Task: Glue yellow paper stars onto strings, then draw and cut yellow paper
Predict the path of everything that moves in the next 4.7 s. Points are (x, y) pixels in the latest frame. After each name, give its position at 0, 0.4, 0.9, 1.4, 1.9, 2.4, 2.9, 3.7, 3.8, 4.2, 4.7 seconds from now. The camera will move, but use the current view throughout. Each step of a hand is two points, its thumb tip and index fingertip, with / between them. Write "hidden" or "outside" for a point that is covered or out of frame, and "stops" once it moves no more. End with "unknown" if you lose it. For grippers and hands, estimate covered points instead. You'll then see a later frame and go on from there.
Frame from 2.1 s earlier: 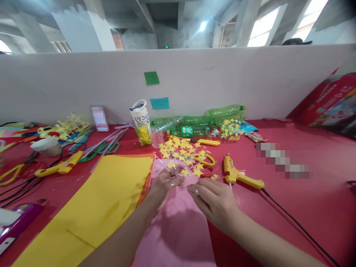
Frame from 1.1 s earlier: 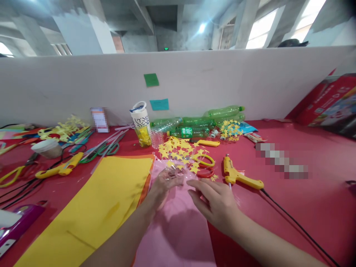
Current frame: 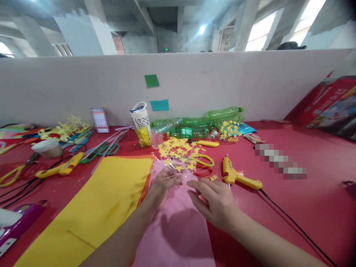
right hand: (192, 192)/(187, 187) (195, 203)/(190, 193) (194, 197)/(187, 195) (196, 192)/(190, 191) (196, 193)/(191, 196) (198, 195)/(194, 196) (194, 200)/(188, 190) (198, 192)/(192, 196) (198, 191)/(192, 195) (193, 193)/(187, 188) (192, 195)/(187, 200)

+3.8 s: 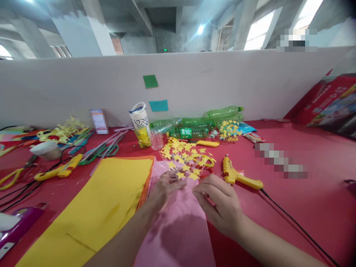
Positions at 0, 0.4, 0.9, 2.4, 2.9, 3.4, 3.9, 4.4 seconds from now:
clear plastic strand bouquet with yellow paper stars: (184, 161) (180, 160) (177, 158) (172, 157) (170, 157) (173, 158) stops
left hand: (187, 182)/(185, 172) (185, 178)/(183, 174) (183, 176)/(183, 170) (179, 173)/(173, 175) (180, 175)/(176, 168) (183, 175)/(180, 171) stops
right hand: (199, 193)/(192, 196) (194, 194)/(187, 189) (192, 197)/(188, 202) (191, 197)/(187, 195) (191, 191)/(186, 184) (189, 193)/(185, 192) (191, 193)/(185, 182) (202, 196)/(197, 191)

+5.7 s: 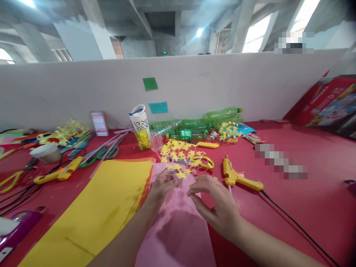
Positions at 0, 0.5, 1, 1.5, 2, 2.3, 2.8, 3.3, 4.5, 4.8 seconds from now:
right hand: (195, 194)/(190, 195) (196, 198)/(191, 201) (197, 200)/(192, 205) (197, 198)/(192, 198) (196, 198)/(188, 196) (192, 203)/(189, 192) (193, 194)/(186, 195) (190, 194)/(184, 191) (190, 195)/(185, 192) (190, 197)/(185, 191)

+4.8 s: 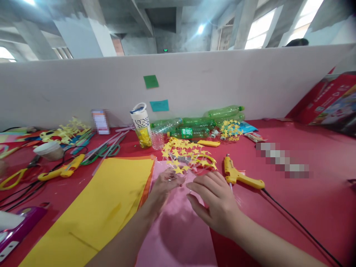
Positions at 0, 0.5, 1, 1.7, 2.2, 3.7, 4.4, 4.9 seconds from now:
left hand: (185, 180)/(182, 179) (182, 175)/(183, 170) (185, 179)/(184, 173) (184, 178)/(181, 179) (183, 176)/(182, 176) (183, 177)/(182, 176) (183, 175)/(179, 169) (182, 176)/(178, 172)
right hand: (191, 195)/(187, 189) (196, 193)/(191, 194) (195, 192)/(191, 190) (196, 195)/(190, 199) (198, 195)/(191, 192) (194, 195)/(186, 192) (197, 193)/(191, 193) (197, 193)/(190, 191)

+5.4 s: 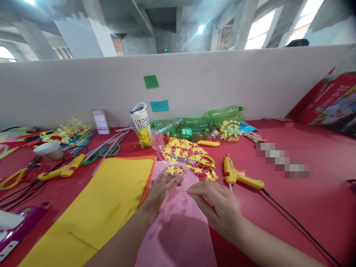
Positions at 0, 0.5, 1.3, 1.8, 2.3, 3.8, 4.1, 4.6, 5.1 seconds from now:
clear plastic strand bouquet with yellow paper stars: (185, 161) (184, 160) (185, 161) (183, 160) (179, 159) (183, 161) (182, 160) (181, 159) (176, 159)
right hand: (197, 196)/(189, 197) (196, 194)/(190, 189) (197, 192)/(189, 192) (194, 193)/(185, 185) (194, 200)/(189, 185) (198, 197)/(191, 196) (196, 197)/(189, 189) (200, 197)/(191, 185) (204, 196)/(196, 194)

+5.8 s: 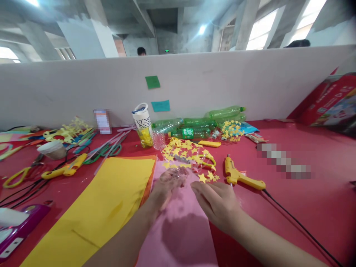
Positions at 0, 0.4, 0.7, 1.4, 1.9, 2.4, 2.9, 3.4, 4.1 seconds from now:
clear plastic strand bouquet with yellow paper stars: (184, 161) (181, 160) (181, 160) (180, 160) stops
left hand: (185, 177)/(185, 174) (182, 174)/(180, 171) (180, 175)/(180, 175) (180, 175)/(179, 173) (180, 174)/(177, 177) (179, 174)/(176, 176) (180, 175)/(179, 179) (182, 175)/(181, 174) (181, 174)/(178, 177)
right hand: (197, 189)/(192, 189) (194, 192)/(190, 182) (195, 192)/(191, 181) (195, 190)/(190, 185) (195, 192)/(193, 191) (193, 196)/(199, 199) (193, 196)/(188, 186) (194, 193)/(189, 190) (195, 188)/(195, 191)

